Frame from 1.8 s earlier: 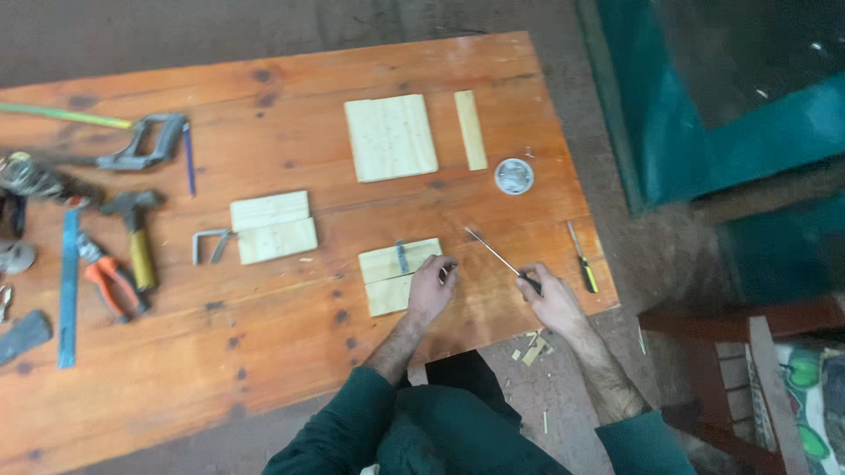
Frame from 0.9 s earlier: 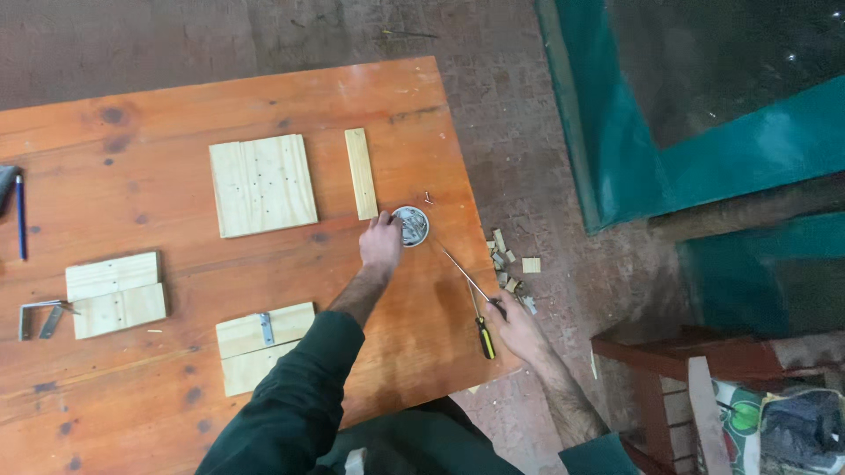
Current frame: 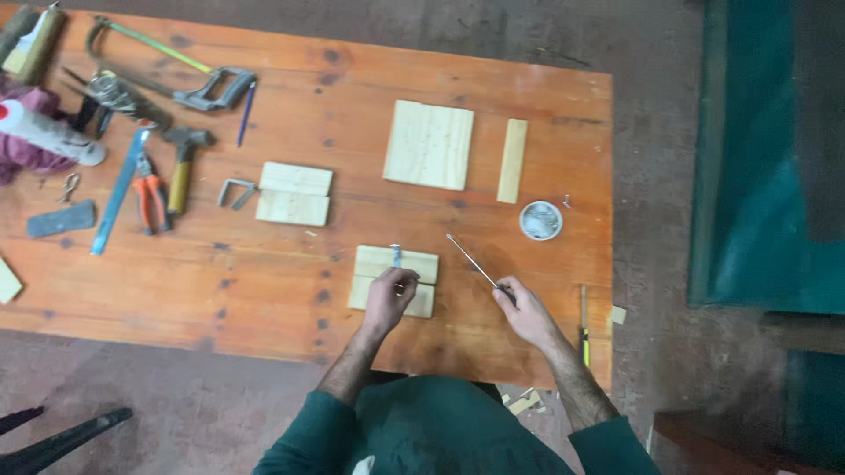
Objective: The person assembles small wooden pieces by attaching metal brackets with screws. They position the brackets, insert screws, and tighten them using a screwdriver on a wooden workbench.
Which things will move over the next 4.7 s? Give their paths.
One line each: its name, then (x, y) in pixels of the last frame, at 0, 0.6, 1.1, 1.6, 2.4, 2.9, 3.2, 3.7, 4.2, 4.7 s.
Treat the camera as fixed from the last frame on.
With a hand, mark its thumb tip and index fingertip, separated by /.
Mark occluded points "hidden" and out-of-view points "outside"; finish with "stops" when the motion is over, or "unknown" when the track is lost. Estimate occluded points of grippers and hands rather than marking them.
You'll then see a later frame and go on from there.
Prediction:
screwdriver with black and green handle: (486, 274) (460, 289) (454, 308) (422, 281) hidden hidden hidden hidden hidden hidden
left hand: (415, 283)/(418, 274) (397, 273)/(399, 266) (401, 277)/(403, 272) (396, 278)/(394, 253) (402, 279)/(401, 257) (403, 279)/(399, 267) (401, 276)/(398, 263) (396, 276)/(401, 264) (398, 276)/(397, 269) (390, 273)/(396, 269)
right hand: (495, 292)/(494, 285) (464, 304)/(463, 296) (459, 316)/(457, 302) (438, 291)/(439, 278) (401, 262)/(403, 268) (391, 272)/(392, 272) (393, 275)/(396, 264) (397, 274)/(403, 262) (391, 266)/(394, 259) (390, 258)/(395, 259)

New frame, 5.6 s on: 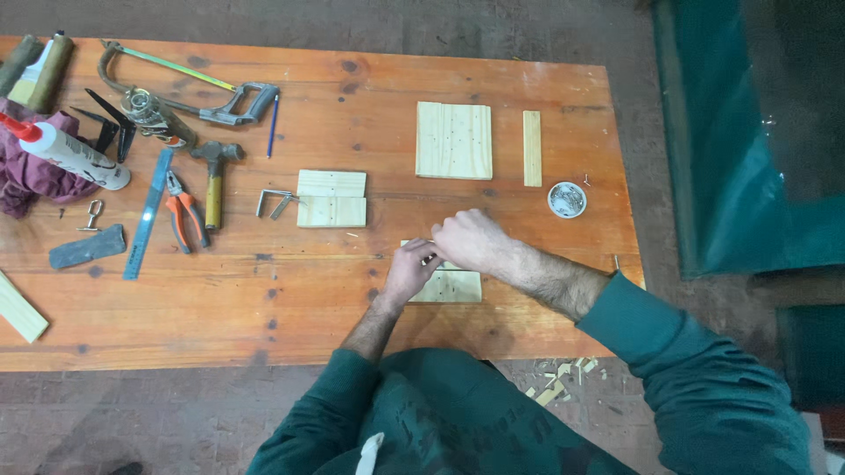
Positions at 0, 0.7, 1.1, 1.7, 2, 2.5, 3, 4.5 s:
small wooden block: (442, 260) (445, 262) (447, 262) (454, 262) (456, 260) (452, 259) (450, 259) (462, 263)
small wooden block with pilot holes: (444, 286) (444, 286) (444, 286) (441, 299) stops
left hand: (445, 258)/(444, 257) (446, 254)/(446, 253) (445, 257)/(445, 257) (440, 261)/(444, 243) (435, 275)/(442, 253) (443, 279)/(441, 255) (445, 279)/(442, 253) (456, 246)/(455, 246)
right hand: (440, 246)/(450, 241) (445, 251)/(458, 241) (443, 247)/(456, 246) (456, 245)/(461, 244) (462, 248)/(462, 247) (453, 258)/(454, 253) (454, 256)/(459, 250) (538, 281)/(538, 266)

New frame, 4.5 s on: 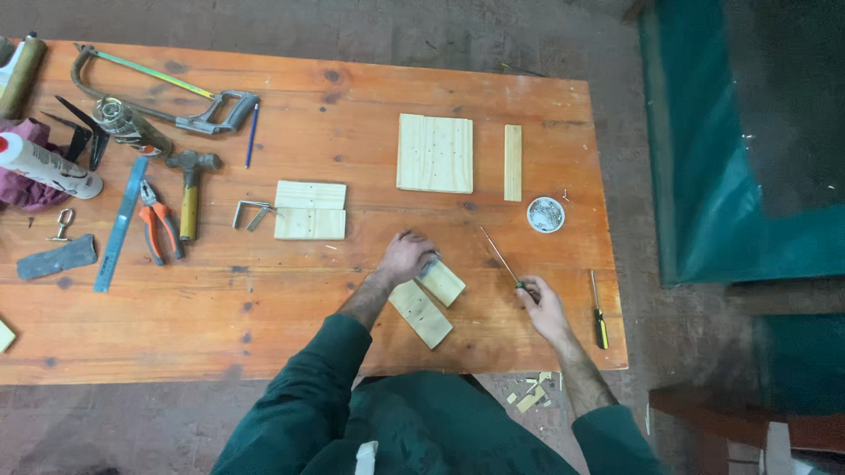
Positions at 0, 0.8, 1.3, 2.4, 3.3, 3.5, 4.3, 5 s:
screwdriver with black and green handle: (512, 274) (493, 258) stops
small wooden block: (437, 276) (444, 248) (433, 259) (431, 265) (392, 276) (373, 271) (330, 174) (326, 158)
metal L-bracket: (428, 265) (431, 245) (429, 263) (427, 270) (386, 275) (369, 271) (330, 169) (325, 150)
left hand: (436, 254)/(436, 255) (424, 240)/(420, 234) (424, 260)/(418, 246) (436, 273)/(420, 250) (388, 274)/(384, 261) (370, 271)/(368, 255) (275, 242)/(268, 230) (329, 278)/(329, 262)
right hand: (516, 291)/(517, 276) (472, 278)/(477, 266) (442, 263)/(438, 260) (439, 266)/(438, 266) (415, 257)/(413, 237) (397, 273)/(386, 229) (360, 197)/(350, 162) (376, 199)/(385, 173)

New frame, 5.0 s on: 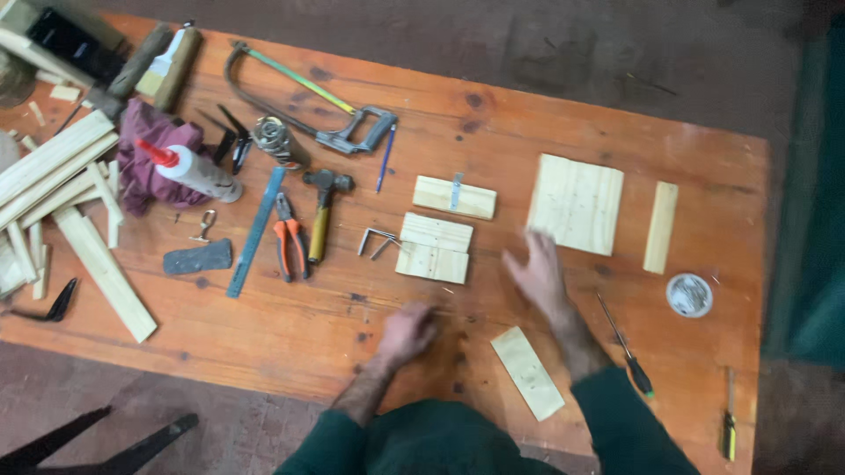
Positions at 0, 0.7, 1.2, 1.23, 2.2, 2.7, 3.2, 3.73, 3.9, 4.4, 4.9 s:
small wooden block with pilot holes: (528, 373) (542, 350) (544, 347) (544, 348) (540, 360) (531, 348) (534, 349) (543, 355) stops
metal L-bracket: (383, 245) (383, 245) (383, 245) (383, 245) (383, 245) (383, 245) (387, 243) (533, 340) (532, 339) (536, 343) (538, 345)
left hand: (435, 324)/(436, 306) (515, 359)/(525, 325) (512, 360)/(515, 319) (513, 360)/(515, 320) (479, 320)/(483, 297) (409, 285)/(402, 269) (380, 254)/(377, 248) (525, 336)/(524, 327) (527, 337)/(525, 328) (529, 353)/(531, 329) (533, 357)/(534, 333)
right hand: (502, 256)/(516, 229) (556, 377)/(559, 337) (583, 372)/(588, 332) (583, 373)/(589, 333) (553, 352)/(547, 313) (530, 368)/(524, 319) (532, 348)/(532, 317) (551, 342)/(542, 326) (549, 341)/(539, 332) (541, 336)/(538, 330) (539, 338)/(538, 331)

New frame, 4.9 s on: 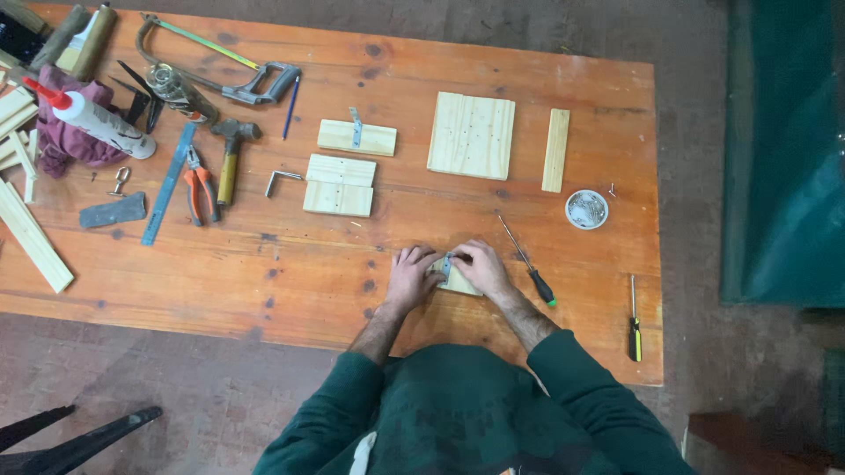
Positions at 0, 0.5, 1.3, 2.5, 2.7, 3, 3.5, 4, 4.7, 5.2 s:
screwdriver with black and green handle: (528, 264) (528, 264) (528, 264) (528, 264) (528, 264) (521, 245) (494, 214) (507, 233) (494, 236) (490, 263)
left hand: (446, 280)/(444, 256) (447, 276)/(444, 253) (440, 223)/(446, 211) (570, 198)/(568, 198) (576, 199)/(575, 195) (474, 202)/(473, 194) (434, 260)/(435, 254) (446, 263)/(450, 256) stops
right hand: (450, 261)/(449, 255) (451, 261)/(450, 256) (529, 241)/(528, 225) (570, 254)/(569, 250) (544, 261)/(551, 253) (519, 263)/(528, 260) (500, 229)/(510, 219) (514, 246)/(522, 236) (508, 254)/(515, 237) (508, 273)/(512, 255)

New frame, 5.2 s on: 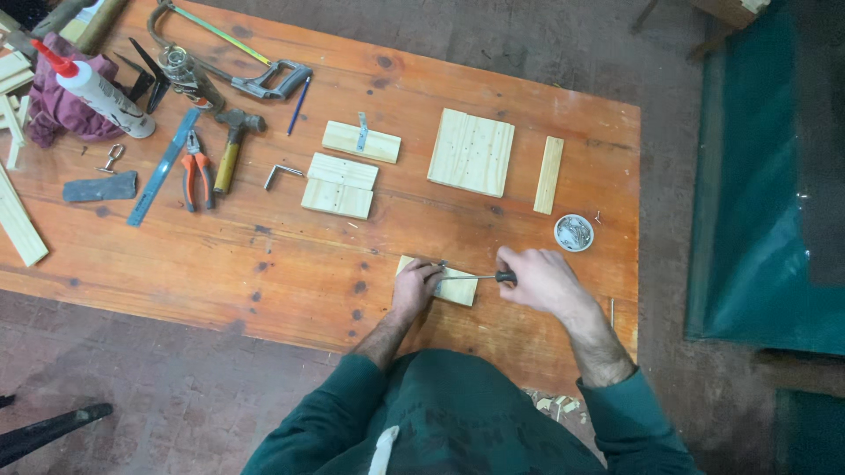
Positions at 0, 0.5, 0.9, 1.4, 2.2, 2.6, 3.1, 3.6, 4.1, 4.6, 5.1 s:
screwdriver with black and green handle: (486, 276) (468, 274) (468, 267) (463, 264) (464, 265) (446, 262) stops
right hand: (500, 287)/(505, 271) (483, 280)/(483, 265) (481, 272)/(481, 258) (479, 270)/(475, 255) (485, 269)/(471, 257) (457, 261)/(459, 262) (454, 263)/(456, 258) (465, 269)/(463, 259) (463, 264)/(459, 258) (460, 260)/(458, 251) (458, 257)/(460, 250)

